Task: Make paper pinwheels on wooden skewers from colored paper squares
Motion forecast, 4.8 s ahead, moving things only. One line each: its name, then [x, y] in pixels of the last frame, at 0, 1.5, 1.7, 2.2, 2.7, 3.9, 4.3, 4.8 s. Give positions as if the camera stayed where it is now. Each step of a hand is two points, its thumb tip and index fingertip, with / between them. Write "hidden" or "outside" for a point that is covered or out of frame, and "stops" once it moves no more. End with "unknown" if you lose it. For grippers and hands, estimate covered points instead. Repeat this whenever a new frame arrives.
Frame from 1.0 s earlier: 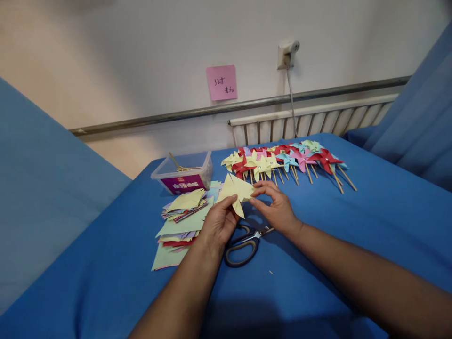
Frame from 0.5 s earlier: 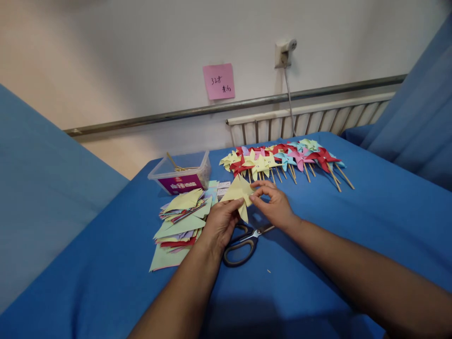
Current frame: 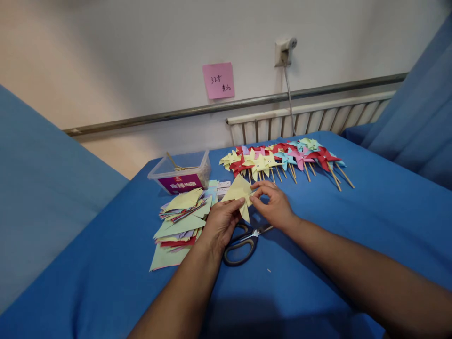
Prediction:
folded yellow paper pinwheel: [240, 195] [241, 196] [241, 196] [247, 200] [252, 209] [247, 199] [238, 194] [243, 197]
left hand: [248, 200]/[245, 199] [248, 201]/[245, 203] [248, 201]/[246, 202] [249, 207]/[250, 206] [250, 214]/[249, 214] [246, 199]/[246, 192] [239, 198]/[238, 191] [246, 199]/[244, 196]
right hand: [252, 198]/[256, 202] [252, 199]/[255, 204] [251, 200]/[254, 204] [256, 184]/[258, 184] [249, 212]/[251, 200] [252, 196]/[256, 185] [251, 208]/[244, 203] [253, 200]/[255, 204]

